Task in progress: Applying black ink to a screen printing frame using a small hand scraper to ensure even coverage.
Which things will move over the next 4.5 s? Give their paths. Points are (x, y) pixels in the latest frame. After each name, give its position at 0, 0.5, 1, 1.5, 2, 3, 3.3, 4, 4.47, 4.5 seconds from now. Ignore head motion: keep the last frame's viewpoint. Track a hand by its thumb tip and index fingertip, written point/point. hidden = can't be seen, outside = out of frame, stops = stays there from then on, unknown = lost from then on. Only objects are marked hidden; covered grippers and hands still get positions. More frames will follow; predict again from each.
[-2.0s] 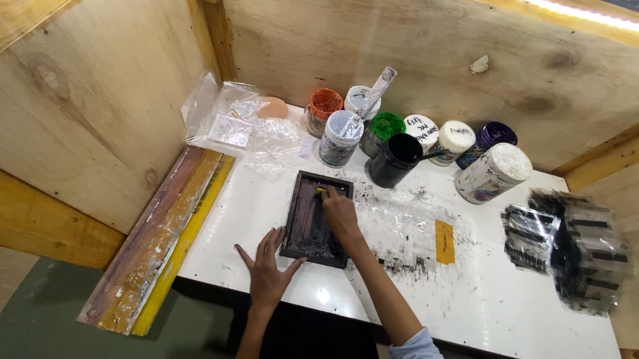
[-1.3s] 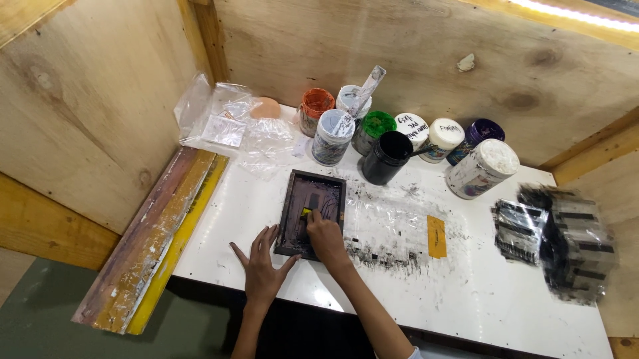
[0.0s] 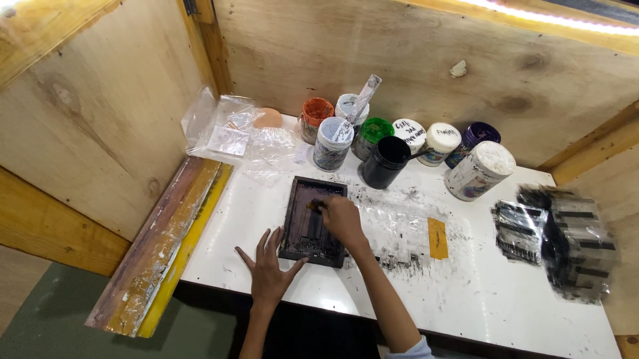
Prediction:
small yellow ink-stained scraper: (316, 204) (312, 201) (305, 227) (303, 238) (322, 192) (309, 229) (308, 239) (315, 204) (308, 242) (307, 243)
right hand: (322, 209)/(321, 206) (325, 213)/(318, 202) (313, 243)/(311, 231) (312, 253)/(310, 244) (331, 205)/(324, 196) (317, 245)/(315, 235) (319, 249)/(315, 241) (326, 215)/(319, 205) (324, 251)/(311, 241) (325, 249)/(309, 240)

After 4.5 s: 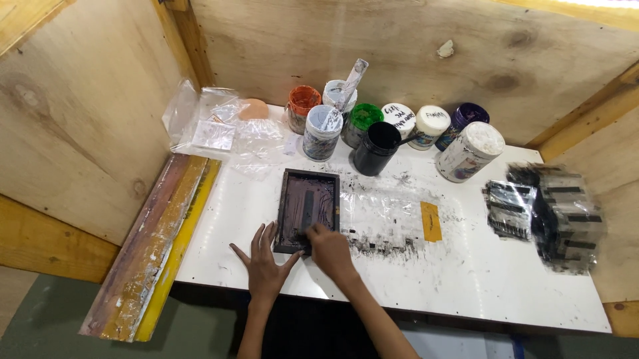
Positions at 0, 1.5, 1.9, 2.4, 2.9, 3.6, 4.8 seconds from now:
black wooden screen printing frame: (308, 211) (308, 215) (294, 212) (283, 217) (245, 208) (339, 210) (345, 210)
small yellow ink-stained scraper: (303, 235) (392, 194) (391, 195) (378, 196) (366, 201) (411, 193) (368, 197)
left hand: (301, 254)/(271, 224) (301, 257)/(288, 246) (282, 255)/(272, 246) (275, 262)/(258, 242) (240, 260)/(227, 253) (330, 253)/(317, 241) (336, 247)/(325, 239)
right hand: (321, 240)/(305, 232) (399, 202)/(402, 194) (396, 202)/(400, 198) (383, 202)/(380, 196) (373, 205)/(371, 202) (416, 200)/(414, 203) (373, 200)/(375, 193)

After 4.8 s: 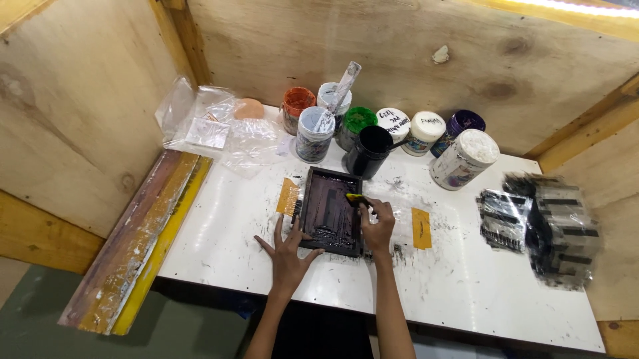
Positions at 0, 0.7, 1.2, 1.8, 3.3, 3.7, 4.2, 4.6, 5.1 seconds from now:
small yellow ink-stained scraper: (356, 199) (349, 184) (334, 191) (329, 218) (338, 178) (323, 200) (328, 228) (332, 237) (332, 239)
left hand: (321, 249)/(311, 241) (324, 246)/(311, 240) (325, 246)/(305, 220) (326, 247)/(303, 214) (330, 246)/(298, 210) (330, 246)/(298, 211) (328, 246)/(298, 213) (328, 249)/(298, 215) (329, 250)/(301, 219)
right hand: (362, 203)/(363, 196) (347, 190)/(346, 186) (340, 200)/(336, 196) (340, 226)/(331, 220) (339, 183)/(336, 181) (339, 208)/(326, 199) (345, 228)/(334, 226) (348, 239)/(335, 236) (348, 242)/(337, 240)

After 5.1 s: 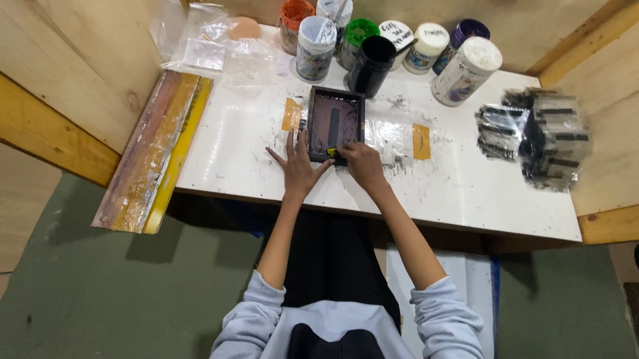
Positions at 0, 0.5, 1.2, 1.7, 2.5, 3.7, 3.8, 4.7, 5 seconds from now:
black wooden screen printing frame: (335, 125) (337, 126) (338, 124) (337, 124) (335, 121) (336, 126) (336, 125) (335, 125) (323, 121)
small yellow ink-stained scraper: (334, 153) (335, 152) (348, 114) (340, 103) (334, 140) (341, 106) (352, 101) (385, 118) (387, 118)
left hand: (333, 158)/(305, 130) (333, 160)/(306, 131) (335, 160)/(306, 129) (333, 160)/(305, 129) (331, 160)/(303, 129) (331, 165)/(300, 131) (332, 164)/(300, 130) (329, 162)/(308, 140) (317, 158)/(296, 133)
right hand: (350, 155)/(340, 153) (350, 155)/(340, 153) (353, 116)/(356, 112) (342, 106)/(340, 103) (343, 142)/(334, 137) (355, 91)/(358, 104) (376, 80)/(372, 115) (389, 121)/(388, 115) (391, 121)/(389, 116)

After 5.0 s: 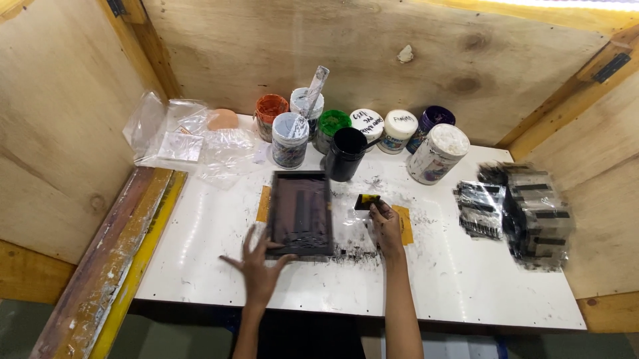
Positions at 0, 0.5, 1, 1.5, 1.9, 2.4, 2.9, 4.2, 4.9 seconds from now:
black wooden screen printing frame: (301, 214) (267, 215) (344, 226) (346, 222) stops
small yellow ink-stained scraper: (367, 202) (377, 200) (407, 198) (397, 197) (395, 198) (390, 198) (385, 200) (344, 199) (342, 236)
left hand: (295, 255)/(272, 228) (264, 267)/(241, 250) (342, 266)/(325, 253) (345, 262)/(327, 250) (346, 263)/(329, 255) (348, 262)/(329, 233) (347, 258)/(325, 227) (349, 255)/(318, 226) (346, 257)/(318, 228)
right hand: (371, 205)/(370, 200) (381, 206)/(383, 201) (407, 208)/(412, 200) (399, 206)/(401, 199) (397, 206)/(400, 201) (393, 203)/(395, 201) (389, 204)/(391, 202) (356, 204)/(346, 194) (355, 240)/(345, 238)

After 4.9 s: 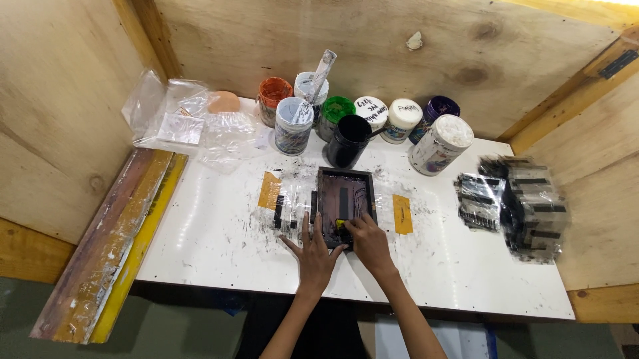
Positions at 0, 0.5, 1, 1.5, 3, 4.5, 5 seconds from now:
small yellow ink-stained scraper: (342, 224) (346, 215) (345, 179) (349, 178) (338, 225) (391, 189) (391, 189)
left hand: (346, 244)/(319, 215) (345, 244)/(319, 214) (350, 246)/(317, 215) (350, 246)/(318, 213) (346, 247)/(317, 215) (344, 251)/(326, 240) (340, 251)/(327, 238)
right hand: (355, 229)/(346, 226) (356, 219)/(352, 215) (354, 182)/(351, 173) (357, 187)/(346, 175) (355, 232)/(343, 221) (394, 196)/(392, 193) (395, 196)/(393, 189)

